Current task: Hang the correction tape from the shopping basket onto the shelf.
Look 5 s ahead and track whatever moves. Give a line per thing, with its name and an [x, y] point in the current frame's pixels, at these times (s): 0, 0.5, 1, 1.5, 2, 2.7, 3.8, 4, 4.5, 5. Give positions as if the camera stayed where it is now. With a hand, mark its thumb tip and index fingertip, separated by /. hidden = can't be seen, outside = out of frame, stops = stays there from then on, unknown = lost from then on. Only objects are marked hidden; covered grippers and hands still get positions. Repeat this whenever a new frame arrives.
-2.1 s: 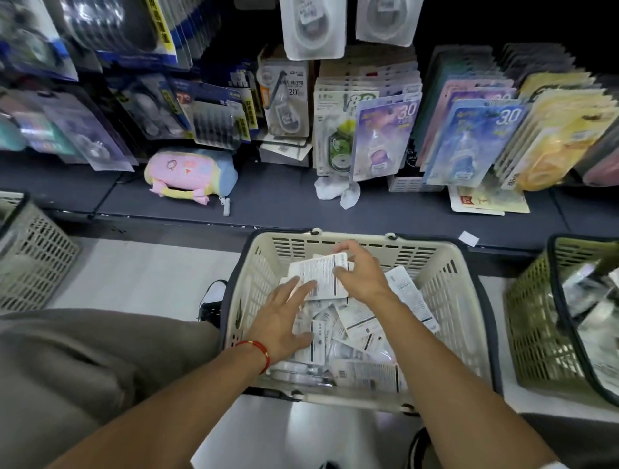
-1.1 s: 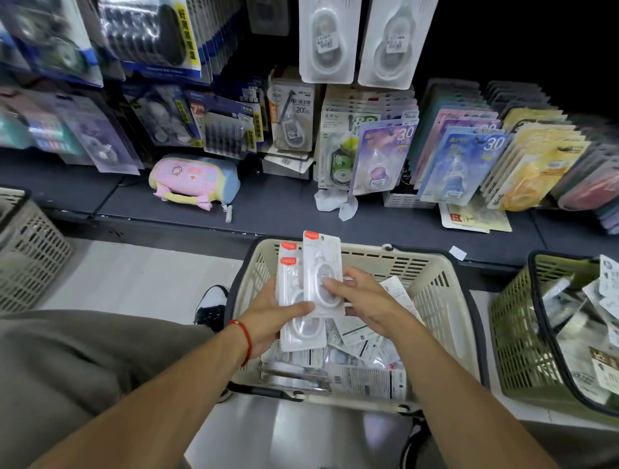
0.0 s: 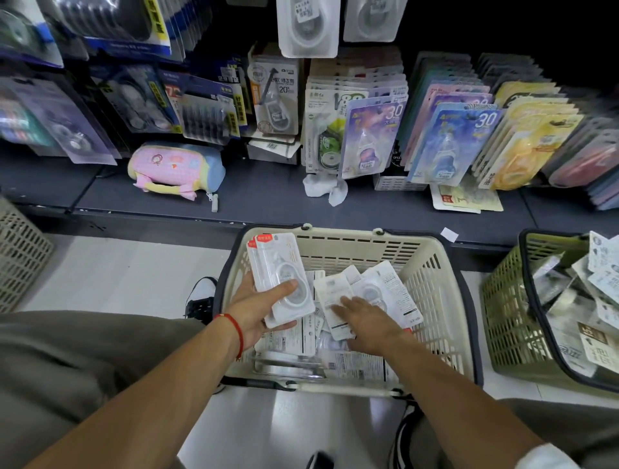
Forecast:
white correction tape pack with red label: [375, 295] [378, 248] [383, 183] [385, 56] outside outside hidden hidden hidden hidden
white correction tape pack with red label: [285, 276] [298, 249] [327, 167] [326, 50] [287, 17] [305, 26] outside outside outside hidden
white correction tape pack with red label: hidden hidden hidden hidden hidden hidden [290, 29] [297, 33] [317, 32] outside
left hand: [298, 288]/[280, 268] [306, 258]/[292, 240] [366, 186]/[359, 148] [362, 56]/[346, 33] [314, 29]/[272, 1] [329, 34]/[295, 12] [318, 53]/[290, 22] [325, 60]/[297, 24] [337, 45]/[318, 25] [307, 53]/[304, 29]
right hand: [347, 342]/[334, 300] [379, 197]/[401, 221] [368, 94]/[391, 116] [386, 70]/[381, 63] outside [351, 65]/[347, 59] outside/[415, 8] [389, 57]/[403, 63] [342, 79]/[348, 89] [421, 11]/[424, 19]

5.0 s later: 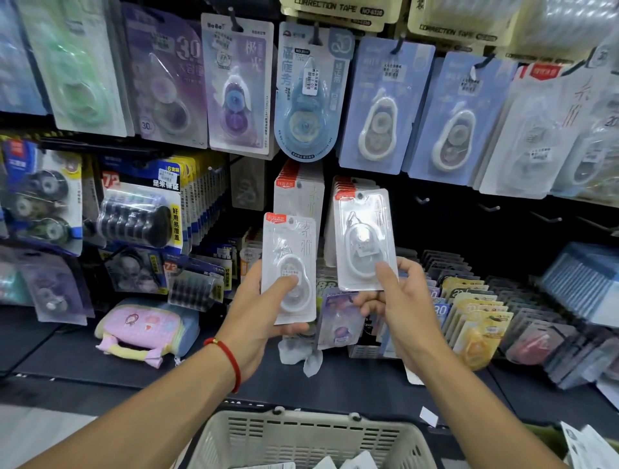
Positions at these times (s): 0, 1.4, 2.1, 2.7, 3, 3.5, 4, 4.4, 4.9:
white correction tape pack with red label: [289, 268] [361, 236] [354, 220] [347, 197] [344, 212] stops
left hand: [295, 276]/[293, 260] [341, 307]/[331, 253] [304, 271]/[309, 224] [289, 285]/[307, 237] [273, 342]/[300, 319] outside outside outside outside
right hand: [378, 259]/[380, 260] [375, 253]/[368, 238] [341, 268]/[337, 238] [349, 247]/[335, 216] [359, 291]/[348, 279] outside outside outside outside/[315, 459]

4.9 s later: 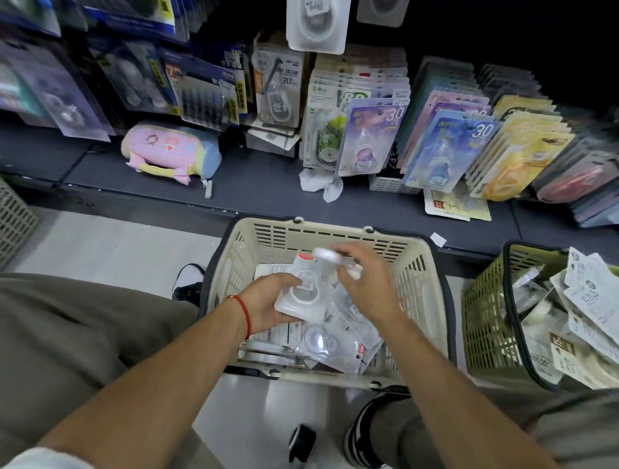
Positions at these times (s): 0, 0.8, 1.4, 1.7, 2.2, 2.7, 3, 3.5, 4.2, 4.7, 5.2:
white correction tape pack with red label: [329, 344] [329, 344] [329, 344] [329, 344] [330, 346] [375, 284] [342, 231] [386, 84] outside outside outside
white correction tape pack with red label: hidden [353, 306] [349, 289] [311, 300] [282, 286] [298, 269] [308, 215] [330, 83] [301, 51] [297, 42] [323, 49]
white correction tape pack with red label: [334, 259] [297, 286] [299, 283] hidden hidden hidden hidden hidden hidden hidden hidden
white correction tape pack with red label: [307, 287] [274, 293] [276, 269] [290, 278] [254, 278] [268, 256] [288, 217] [308, 70] hidden hidden hidden
left hand: [301, 284]/[307, 282] [289, 284]/[294, 285] [285, 295]/[285, 276] [313, 303]/[309, 291] [285, 290]/[279, 281] [304, 278]/[296, 261] [322, 237]/[319, 227] [371, 111]/[347, 80] [333, 30]/[302, 5] [330, 15]/outside [359, 32]/[327, 9]
right hand: [337, 270]/[329, 250] [369, 324]/[378, 307] [363, 277]/[368, 269] [315, 277]/[320, 255] [341, 353]/[341, 334] [370, 251]/[372, 254] [344, 185]/[350, 191] [387, 90]/[391, 76] [410, 11]/outside outside [343, 71]/[348, 49]

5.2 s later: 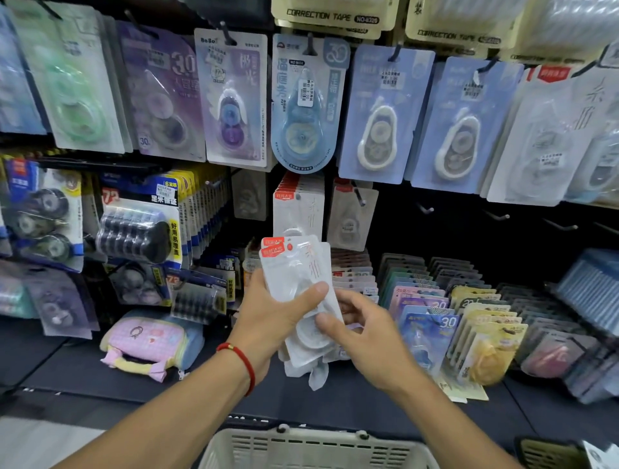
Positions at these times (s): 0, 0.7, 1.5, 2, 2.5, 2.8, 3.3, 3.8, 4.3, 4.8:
white correction tape pack with red label: [301, 295] [367, 246] [355, 229] hidden hidden hidden hidden hidden hidden hidden
white correction tape pack with red label: hidden [295, 281] [302, 282] [361, 248] [358, 235] [358, 235] hidden hidden hidden hidden
white correction tape pack with red label: hidden [259, 259] [262, 265] [278, 283] [289, 277] [310, 278] [360, 247] [355, 231] [347, 218] [349, 248]
left hand: [328, 288]/[303, 265] [302, 296]/[277, 261] [309, 298]/[282, 262] [285, 296]/[278, 265] [293, 292]/[276, 265] [312, 295]/[296, 264] [325, 329]/[329, 267] [300, 305]/[304, 255] [289, 314]/[303, 257] [236, 437]/[259, 427]
right hand: [318, 314]/[321, 292] [374, 257]/[377, 259] [315, 301]/[318, 298] [367, 270]/[371, 266] [352, 289]/[361, 289] [320, 301]/[324, 295] [371, 265]/[374, 255] [347, 288]/[351, 252] [345, 263]/[339, 229] [368, 380]/[364, 376]

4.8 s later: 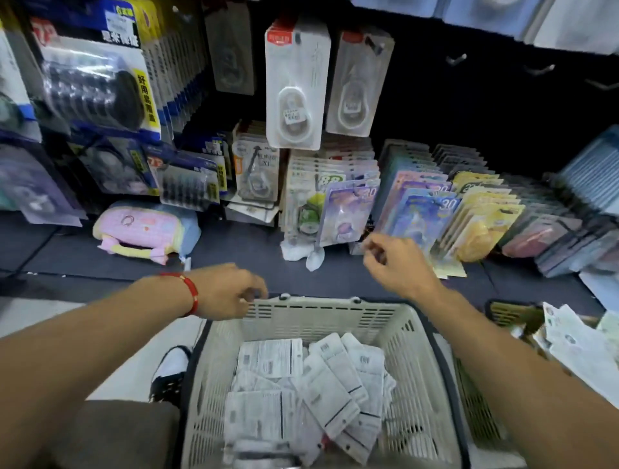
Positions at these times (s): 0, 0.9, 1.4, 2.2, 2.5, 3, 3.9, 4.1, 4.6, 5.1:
white correction tape pack with red label: hidden [323, 389] [334, 361] [329, 325] [301, 349] [325, 276] [382, 97] [379, 97] [371, 72] hidden
white correction tape pack with red label: hidden hidden hidden [296, 355] [265, 350] [278, 254] [264, 121] [264, 122] [299, 145] [369, 113]
left hand: [244, 300]/[264, 293] [283, 413]/[300, 401] [307, 409]/[329, 349] [302, 351]/[305, 344] [290, 333]/[305, 335] [328, 276]/[310, 247] [291, 132]/[268, 111] [289, 133]/[268, 110] [323, 153]/[301, 136] [284, 146]/[284, 126]
right hand: [368, 253]/[363, 251] [332, 394]/[342, 365] [343, 360]/[340, 345] [323, 333]/[313, 312] [314, 352]/[298, 344] [326, 281]/[328, 233] [382, 97]/[395, 80] [385, 90]/[397, 88] [317, 175]/[322, 162] [381, 132]/[385, 132]

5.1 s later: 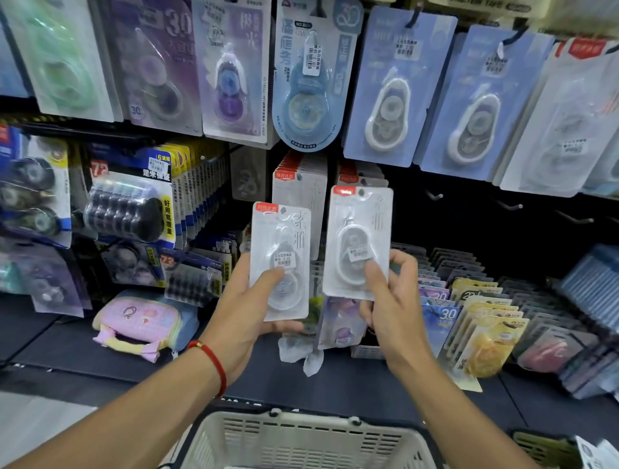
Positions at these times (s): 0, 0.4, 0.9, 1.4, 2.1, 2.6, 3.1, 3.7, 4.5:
white correction tape pack with red label: [358, 242] [365, 235] [363, 217] hidden hidden hidden hidden hidden hidden
white correction tape pack with red label: [280, 261] [281, 259] [310, 262] [363, 235] [351, 253] stops
left hand: [281, 266]/[282, 249] [281, 267]/[282, 250] [304, 279]/[307, 257] [322, 316]/[322, 253] [208, 467]/[233, 437] outside outside outside outside
right hand: [370, 259]/[375, 256] [378, 248]/[383, 246] [323, 290]/[320, 290] [371, 257]/[370, 254] [335, 462]/[332, 466] outside outside outside [283, 467]/outside

